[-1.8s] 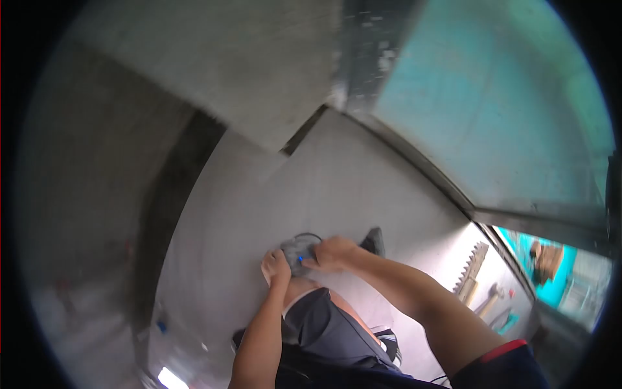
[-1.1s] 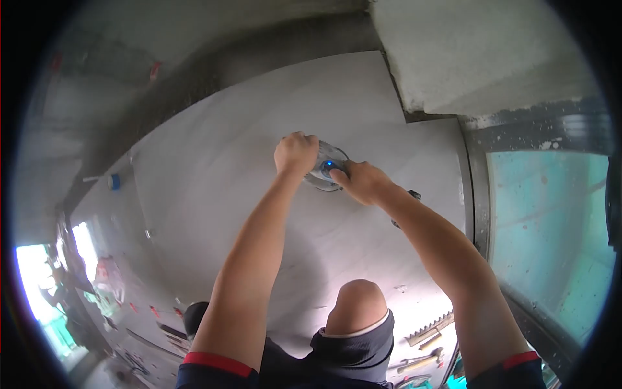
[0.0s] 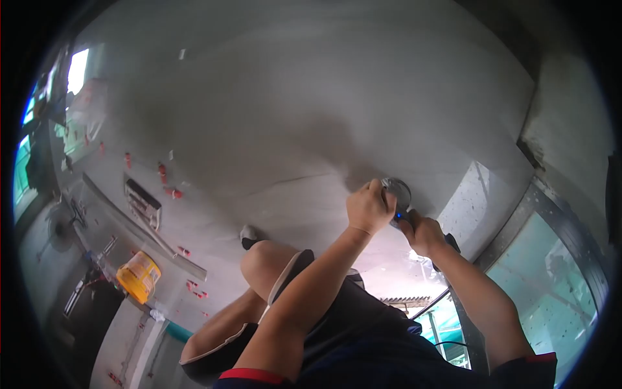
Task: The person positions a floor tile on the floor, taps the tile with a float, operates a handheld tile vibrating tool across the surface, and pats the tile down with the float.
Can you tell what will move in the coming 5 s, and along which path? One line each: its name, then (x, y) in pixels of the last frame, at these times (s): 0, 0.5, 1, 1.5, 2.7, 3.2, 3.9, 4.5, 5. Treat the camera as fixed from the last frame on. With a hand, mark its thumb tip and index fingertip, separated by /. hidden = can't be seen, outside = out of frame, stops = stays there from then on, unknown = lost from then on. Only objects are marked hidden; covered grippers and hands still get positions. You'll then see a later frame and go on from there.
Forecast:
grey and blue tile vibrating tool: (395, 206) (370, 210) (368, 154) (352, 85) (301, 78) (265, 140) (243, 154) (213, 116) (225, 88)
left hand: (386, 190)/(379, 195) (361, 190)/(354, 193) (352, 125)/(345, 130) (336, 54)/(327, 63) (268, 60)/(272, 71) (241, 138)/(248, 147) (225, 152)/(229, 160) (190, 102)/(194, 112) (187, 73)/(186, 77)
right hand: (401, 222)/(409, 219) (374, 225)/(385, 223) (374, 168)/(387, 170) (361, 96)/(377, 107) (309, 83)/(341, 88) (271, 145)/(298, 132) (250, 161)/(277, 145) (215, 121)/(246, 121) (231, 93)/(265, 101)

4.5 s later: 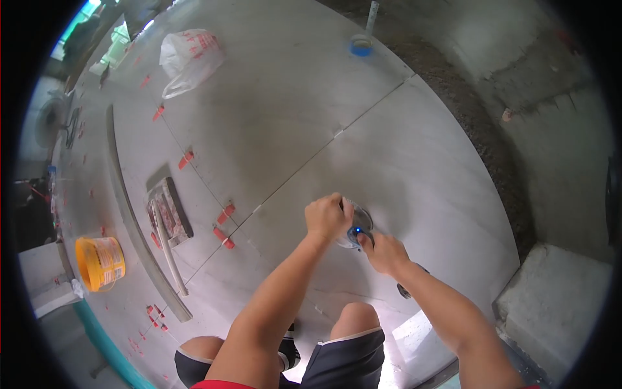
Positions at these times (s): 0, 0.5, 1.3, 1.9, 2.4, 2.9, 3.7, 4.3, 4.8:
grey and blue tile vibrating tool: (356, 227) (380, 215) (437, 299) (447, 252) (443, 210) (441, 165) (435, 130) hidden hidden
left hand: (345, 199)/(338, 208) (350, 168)/(336, 162) (330, 183)/(303, 166) (335, 181)/(308, 160) (337, 179)/(307, 159) (338, 177)/(306, 158) (335, 181)/(303, 162) unknown
right hand: (360, 236)/(372, 245) (393, 229)/(392, 240) (448, 311)/(438, 320) (458, 262)/(448, 274) (458, 215)/(450, 234) (456, 168)/(451, 189) (451, 133)/(443, 159) unknown

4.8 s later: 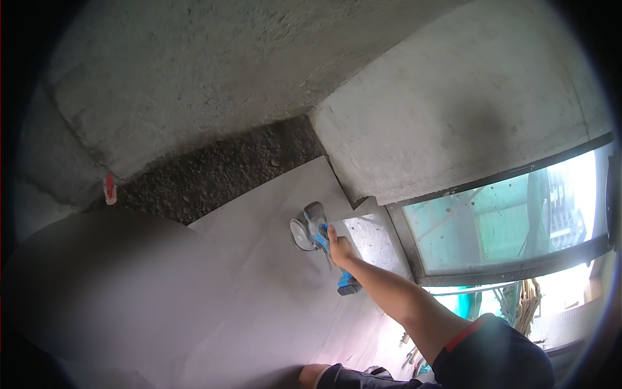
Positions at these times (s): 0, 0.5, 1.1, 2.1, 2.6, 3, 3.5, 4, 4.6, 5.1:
grey and blue tile vibrating tool: hidden (309, 227) (257, 309) (193, 330) (291, 334) (361, 332) (348, 345) (369, 343) (395, 259) (387, 249)

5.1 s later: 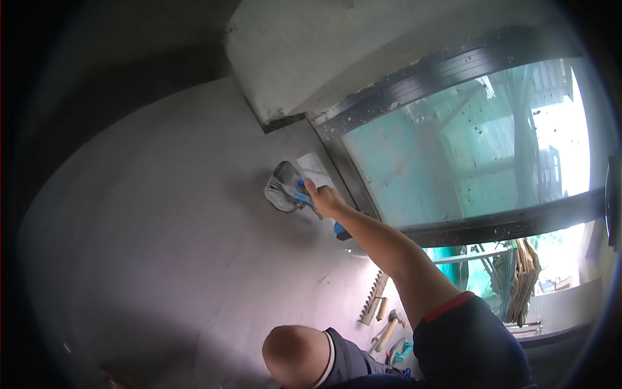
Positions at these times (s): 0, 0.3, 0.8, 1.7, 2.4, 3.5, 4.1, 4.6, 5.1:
grey and blue tile vibrating tool: (290, 187) (277, 191) (261, 224) (205, 309) (197, 354) (205, 363) (194, 332) (164, 359) (116, 358)
left hand: (101, 351)/(97, 366) (102, 358)/(96, 371) (132, 382)/outside (160, 388)/outside unknown
right hand: (306, 182)/(315, 204) (293, 185)/(303, 195) (273, 219)/(291, 221) (210, 311)/(233, 301) (203, 356)/(228, 347) (211, 364)/(227, 349) (195, 333)/(216, 322) (164, 361)/(187, 353) (111, 360)/(135, 350)

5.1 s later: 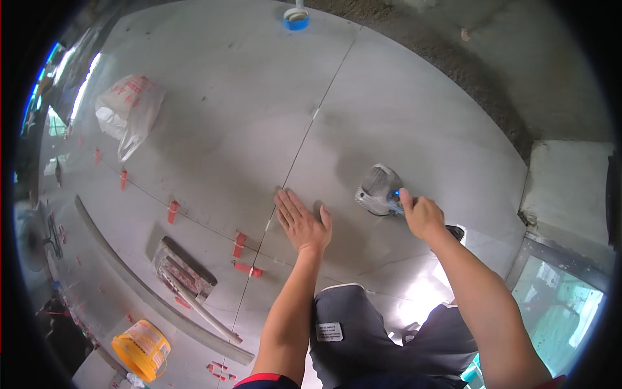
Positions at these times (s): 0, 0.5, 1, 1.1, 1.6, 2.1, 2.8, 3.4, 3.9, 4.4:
grey and blue tile vibrating tool: (384, 192) (354, 175) (470, 201) (484, 208) (481, 170) (458, 118) (410, 73) (470, 167) (507, 223) (515, 191)
right hand: (402, 191)/(410, 211) (372, 169)/(389, 196) (486, 203)/(480, 218) (499, 209)/(491, 227) (498, 171)/(493, 194) (475, 114)/(476, 140) (426, 65)/(436, 92) (485, 169)/(475, 194) (517, 230)/(500, 249) (524, 198)/(510, 216)

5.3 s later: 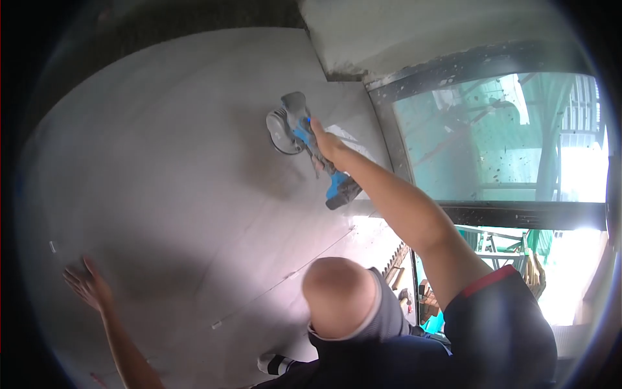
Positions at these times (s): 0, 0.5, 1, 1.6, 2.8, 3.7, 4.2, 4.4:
grey and blue tile vibrating tool: (294, 126) (302, 217) (273, 237) (243, 364) hidden hidden hidden hidden
red-brown float with long white handle: outside outside outside outside hidden (239, 172) (230, 157) (217, 203)
left hand: (87, 259)/(66, 266) (254, 302)/(230, 266) (257, 299)/(235, 264) (260, 367)/(224, 367) outside (252, 281)/(221, 266) (247, 281)/(218, 266) (251, 283)/(224, 266)
right hand: (314, 118)/(310, 154) (321, 220)/(325, 229) (291, 234)/(307, 246) (272, 369)/(250, 355) (323, 299)/(321, 298) (324, 203)/(319, 213) (328, 176)/(320, 166) (326, 213)/(318, 220)

